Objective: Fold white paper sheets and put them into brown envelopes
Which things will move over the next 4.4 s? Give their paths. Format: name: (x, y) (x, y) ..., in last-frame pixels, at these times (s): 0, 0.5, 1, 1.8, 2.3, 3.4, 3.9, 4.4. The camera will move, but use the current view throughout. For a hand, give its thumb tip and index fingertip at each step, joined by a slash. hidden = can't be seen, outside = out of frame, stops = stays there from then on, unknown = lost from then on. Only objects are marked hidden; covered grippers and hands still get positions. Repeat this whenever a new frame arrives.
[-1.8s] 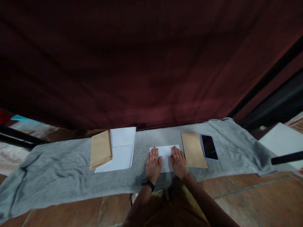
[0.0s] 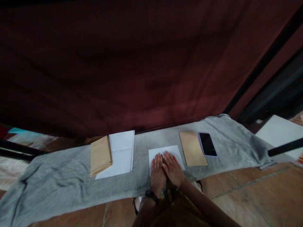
left hand: (161, 168)/(162, 157) (157, 170)/(155, 159) (156, 170)/(154, 159) (156, 160)/(156, 151) (155, 164)/(153, 154) (161, 169)/(161, 157) (155, 163)/(153, 154) (160, 159)/(160, 150)
right hand: (165, 165)/(164, 155) (172, 168)/(172, 157) (173, 169)/(174, 157) (169, 157)/(168, 148) (169, 161)/(170, 150) (169, 172)/(168, 161) (171, 161)/(173, 151) (165, 157)/(164, 149)

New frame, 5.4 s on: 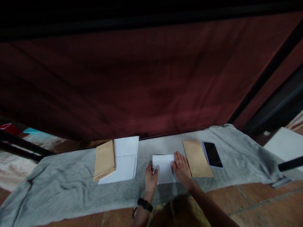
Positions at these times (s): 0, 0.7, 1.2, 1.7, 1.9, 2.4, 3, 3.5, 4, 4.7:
folded white paper sheet: (167, 168) (167, 164) (169, 162) (167, 168) stops
right hand: (174, 163)/(176, 154) (164, 175)/(163, 163) (177, 163)/(173, 161) (180, 172)/(180, 165) (183, 176)/(184, 167) (166, 178)/(164, 167) (175, 178)/(175, 166) (174, 175)/(173, 164) (168, 166)/(166, 157) (174, 165)/(174, 155)

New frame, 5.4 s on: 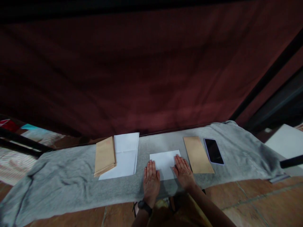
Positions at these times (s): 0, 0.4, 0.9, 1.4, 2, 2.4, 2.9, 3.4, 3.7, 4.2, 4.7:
left hand: (156, 173)/(154, 162) (159, 172)/(157, 160) (165, 165)/(165, 155) (154, 165)/(152, 156) (164, 171)/(163, 160) (155, 173)/(153, 161) (175, 179)/(174, 166) (174, 170)/(171, 159) (173, 166)/(169, 155) (173, 183)/(173, 170) (174, 196)/(173, 179)
right hand: (174, 168)/(175, 157) (175, 168)/(176, 157) (171, 164)/(169, 155) (174, 161)/(176, 151) (171, 172)/(170, 161) (176, 172)/(178, 160) (177, 173)/(178, 161) (178, 173)/(178, 162) (178, 174)/(178, 162) (178, 173)/(178, 162) (172, 171)/(168, 161)

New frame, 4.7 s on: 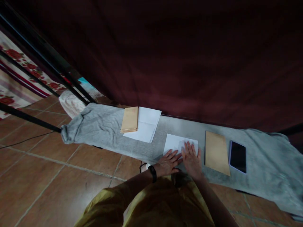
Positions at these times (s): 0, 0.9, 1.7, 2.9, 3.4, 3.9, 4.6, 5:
folded white paper sheet: (181, 149) (181, 148) (181, 147) (185, 156) (186, 150) (182, 151) stops
left hand: (180, 173)/(184, 160) (169, 161)/(170, 149) (171, 143)/(169, 144) (175, 169)/(182, 166) (174, 150)/(174, 149) (170, 151)/(171, 144) (183, 155)/(184, 146) (174, 151)/(175, 142)
right hand: (184, 154)/(183, 145) (189, 153)/(192, 144) (188, 153)/(192, 144) (195, 171)/(189, 164) (195, 160)/(194, 158) (193, 159)/(196, 152) (187, 160)/(187, 149) (189, 158)/(193, 149)

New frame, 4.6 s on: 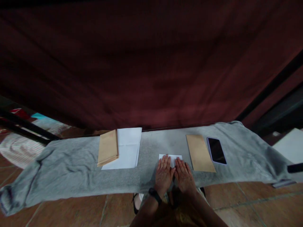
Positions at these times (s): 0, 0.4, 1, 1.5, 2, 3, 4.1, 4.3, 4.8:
left hand: (172, 169)/(171, 158) (163, 167)/(161, 157) (166, 168)/(162, 157) (177, 169)/(175, 159) (165, 168)/(162, 157) (159, 163)/(161, 162) (166, 166)/(168, 156) (165, 167)/(166, 156) (159, 167)/(159, 157)
right hand: (177, 172)/(175, 161) (178, 170)/(180, 159) (176, 168)/(177, 157) (179, 169)/(178, 158) (177, 168)/(178, 157) (182, 168)/(178, 162) (170, 164)/(168, 156) (169, 166)/(167, 156) (174, 167)/(176, 155)

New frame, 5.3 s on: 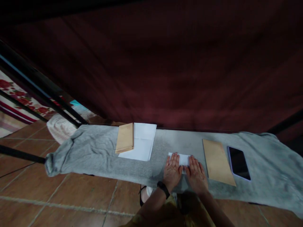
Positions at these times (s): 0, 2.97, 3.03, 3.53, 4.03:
brown envelope: (125, 137) (155, 168) (156, 168) (158, 172) (159, 173)
left hand: (180, 167)/(179, 156) (170, 183)/(170, 188) (172, 186)/(172, 189) (167, 185)/(170, 159) (170, 182)/(173, 162)

